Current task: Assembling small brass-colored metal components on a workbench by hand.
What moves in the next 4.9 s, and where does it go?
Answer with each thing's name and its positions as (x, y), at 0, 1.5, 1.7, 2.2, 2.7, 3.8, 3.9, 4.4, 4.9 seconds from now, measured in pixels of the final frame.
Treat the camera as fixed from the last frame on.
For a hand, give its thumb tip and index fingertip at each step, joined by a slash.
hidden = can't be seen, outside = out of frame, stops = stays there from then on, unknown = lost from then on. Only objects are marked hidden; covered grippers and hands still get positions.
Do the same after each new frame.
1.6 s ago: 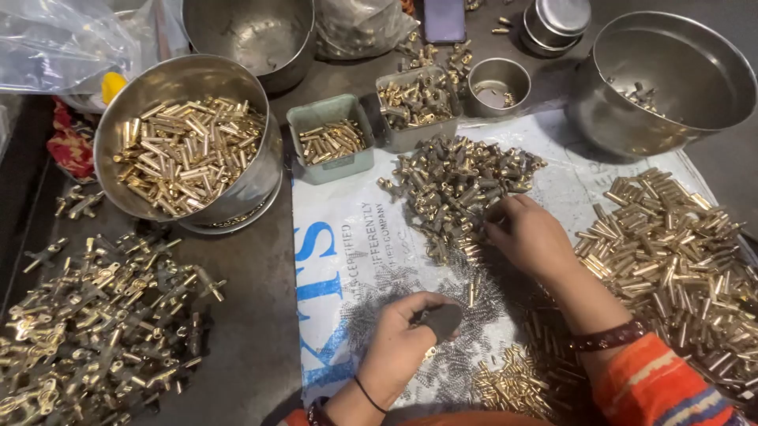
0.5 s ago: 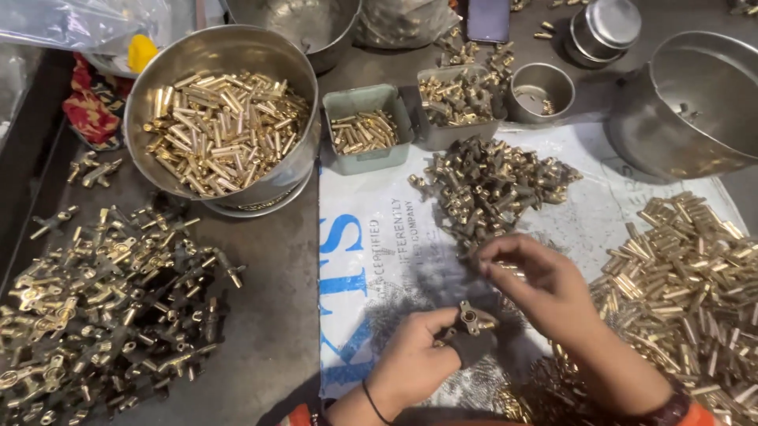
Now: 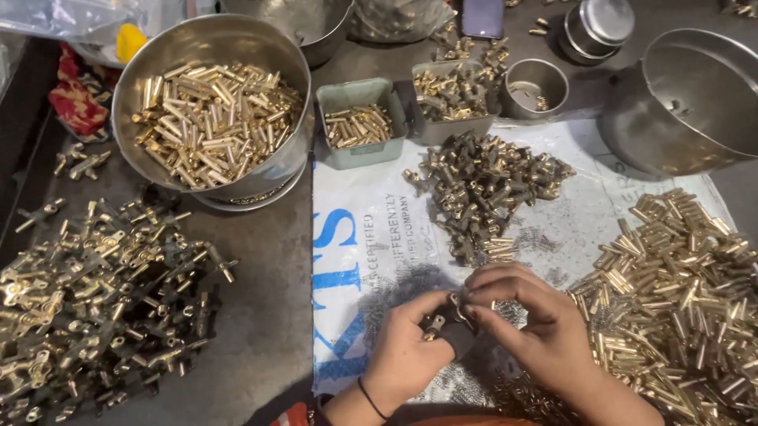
brass flanged fitting: (455, 308) (452, 329) (459, 337) (459, 340) (451, 346) (451, 363) (457, 357) (455, 349) (441, 341)
left hand: (456, 336)/(462, 302) (461, 349)/(466, 325) (464, 356)/(467, 339) (471, 362)/(466, 338) (464, 362)/(470, 333) (473, 336)/(490, 337) (466, 330)/(483, 341) (458, 314)/(480, 343) (436, 297)/(466, 332)
right hand: (474, 317)/(475, 303) (492, 329)/(481, 318) (492, 327)/(474, 312) (488, 335)/(472, 317) (482, 339)/(468, 324) (478, 354)/(469, 310) (492, 338)/(488, 299) (544, 363)/(521, 341) (549, 370)/(529, 338)

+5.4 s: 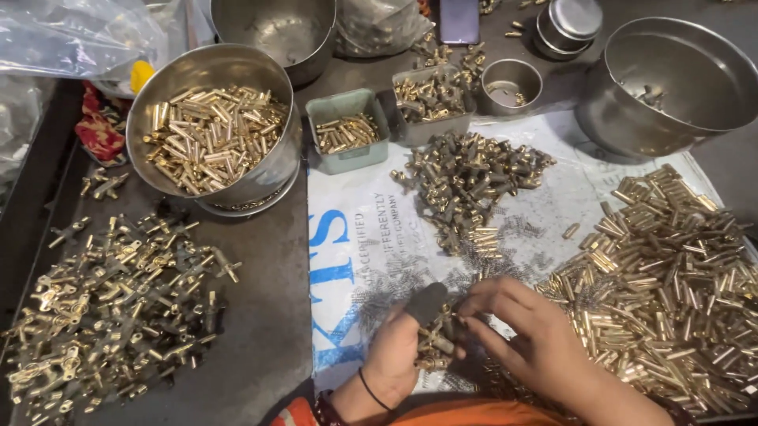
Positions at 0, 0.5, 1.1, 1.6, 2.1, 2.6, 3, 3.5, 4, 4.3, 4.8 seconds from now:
brass flanged fitting: hidden hidden hidden (427, 257) (426, 323) (370, 269) (419, 299) (367, 351) (385, 367) (418, 320) (449, 354)
left hand: (429, 294)/(453, 300) (442, 306)/(466, 312) (194, 253)/(165, 222) (408, 302)/(401, 248) (434, 342)/(448, 325) (392, 273)/(392, 258) (450, 309)/(451, 290) (376, 365)/(377, 356) (379, 385)/(391, 380) (423, 348)/(433, 324) (446, 375)/(465, 363)
right hand: (471, 327)/(469, 312) (464, 332)/(464, 318) (508, 298)/(505, 281) (447, 254)/(446, 236) (388, 314)/(371, 297) (491, 319)/(481, 291) (543, 261)/(541, 239) (475, 302)/(460, 300) (514, 387)/(504, 379) (496, 301)/(490, 298) (371, 262)/(354, 248)

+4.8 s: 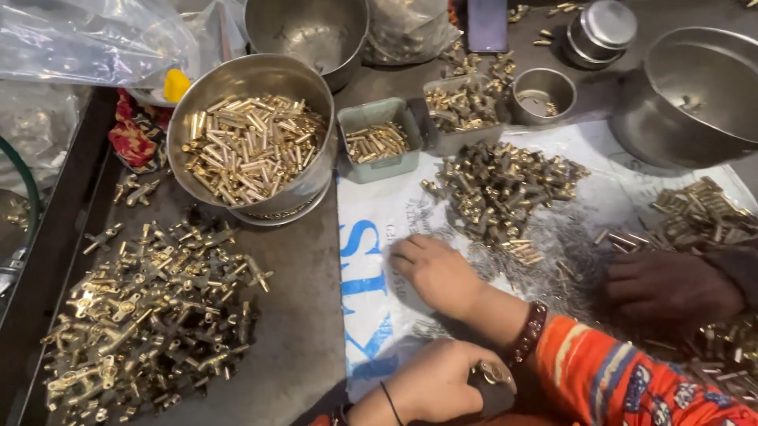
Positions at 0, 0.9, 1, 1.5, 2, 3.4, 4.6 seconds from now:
brass flanged fitting: (493, 373) (459, 305) (484, 309) (491, 332) (412, 275) (443, 290) (453, 303)
left hand: (490, 395)/(509, 383) (471, 324)/(482, 300) (501, 324)/(503, 305) (485, 360)/(500, 340) (425, 300)/(437, 270) (464, 296)/(464, 279) (466, 322)/(473, 302)
right hand: (407, 276)/(390, 262) (547, 307)/(530, 278) (563, 279)/(559, 261) (519, 327)/(502, 293) (529, 330)/(516, 304) (481, 317)/(476, 302) (489, 312)/(481, 299)

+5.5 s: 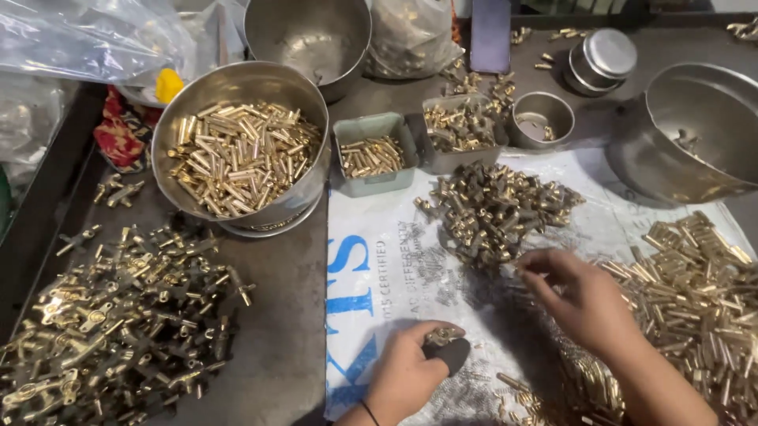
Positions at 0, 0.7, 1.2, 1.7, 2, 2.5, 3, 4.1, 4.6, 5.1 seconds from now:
brass flanged fitting: (444, 336) (465, 362) (464, 364) (466, 388) (444, 359) (440, 356) (441, 358) hidden hidden hidden
brass flanged fitting: hidden hidden hidden hidden hidden hidden hidden (476, 312) (449, 350) (443, 345)
left hand: (446, 353)/(456, 334) (480, 389)/(484, 378) (480, 388)/(483, 377) (480, 374)/(481, 392) (447, 331)/(463, 362) (439, 323)/(458, 352) (432, 333)/(443, 345) (458, 355)/(457, 313) (448, 369)/(461, 342) (460, 366)/(470, 349)
right hand: (524, 280)/(523, 268) (489, 340)/(479, 338) (486, 353)/(475, 346) (480, 375)/(465, 357) (497, 365)/(485, 342) (476, 354)/(468, 334) (466, 369)/(466, 356) (507, 303)/(504, 287) (493, 345)/(486, 315) (511, 377)/(497, 343)

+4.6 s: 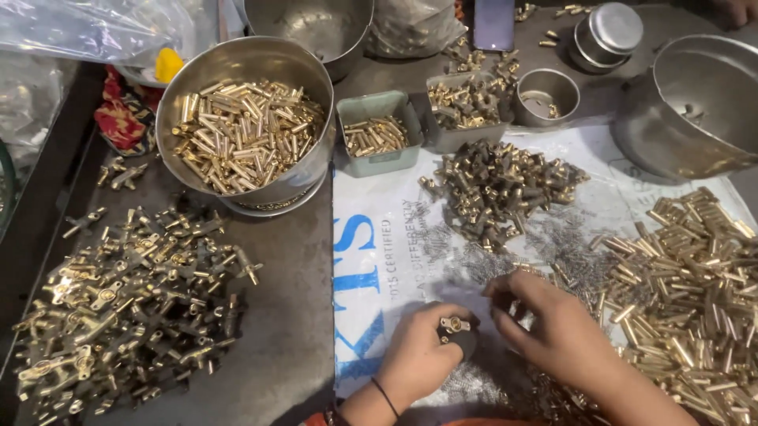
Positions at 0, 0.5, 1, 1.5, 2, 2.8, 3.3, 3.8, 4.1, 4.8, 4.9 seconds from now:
brass flanged fitting: (455, 324) (449, 320) (460, 329) (458, 369) (431, 333) (434, 334) (440, 349) (435, 344) (429, 337) hidden hidden
left hand: (454, 343)/(466, 317) (466, 339)/(475, 323) (468, 350)/(481, 333) (482, 355)/(484, 353) (432, 296)/(448, 324) (428, 292)/(446, 305) (447, 305)/(458, 333) (445, 297)/(466, 318) (434, 298)/(448, 298) (464, 341)/(466, 319) (468, 333)/(469, 308)
right hand: (499, 318)/(491, 289) (516, 350)/(501, 318) (512, 309)/(499, 292) (493, 348)/(480, 327) (488, 358)/(482, 338) (460, 330)/(459, 315) (487, 280)/(490, 274) (513, 213)/(521, 191) (567, 220)/(561, 197) (468, 332)/(466, 317) (476, 315)/(472, 304)

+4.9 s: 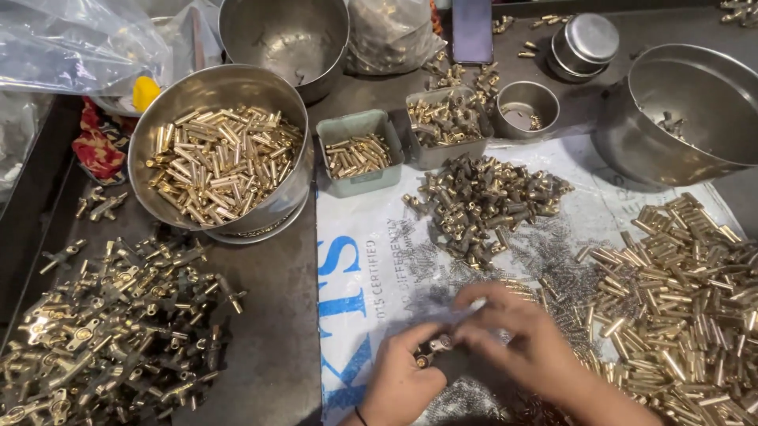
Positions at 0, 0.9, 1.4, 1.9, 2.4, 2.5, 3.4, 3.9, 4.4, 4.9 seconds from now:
brass flanged fitting: (434, 349) (425, 329) (433, 334) (449, 354) (443, 379) (453, 379) (427, 352) (423, 350) (411, 340) (419, 347)
left hand: (459, 359)/(460, 333) (438, 347)/(452, 326) (450, 349)/(457, 329) (465, 368)/(465, 348) (456, 363)/(469, 361) (454, 350)/(467, 361) (427, 319)/(446, 345) (420, 313)/(442, 345) (402, 306)/(424, 328) (409, 307)/(435, 335)
right hand: (467, 341)/(462, 329) (515, 243)/(516, 231) (493, 329)/(487, 316) (471, 342)/(461, 329) (468, 362)/(454, 343) (485, 349)/(471, 331) (507, 313)/(500, 304) (515, 314)/(513, 297) (503, 319)/(495, 303) (488, 326)/(484, 312)

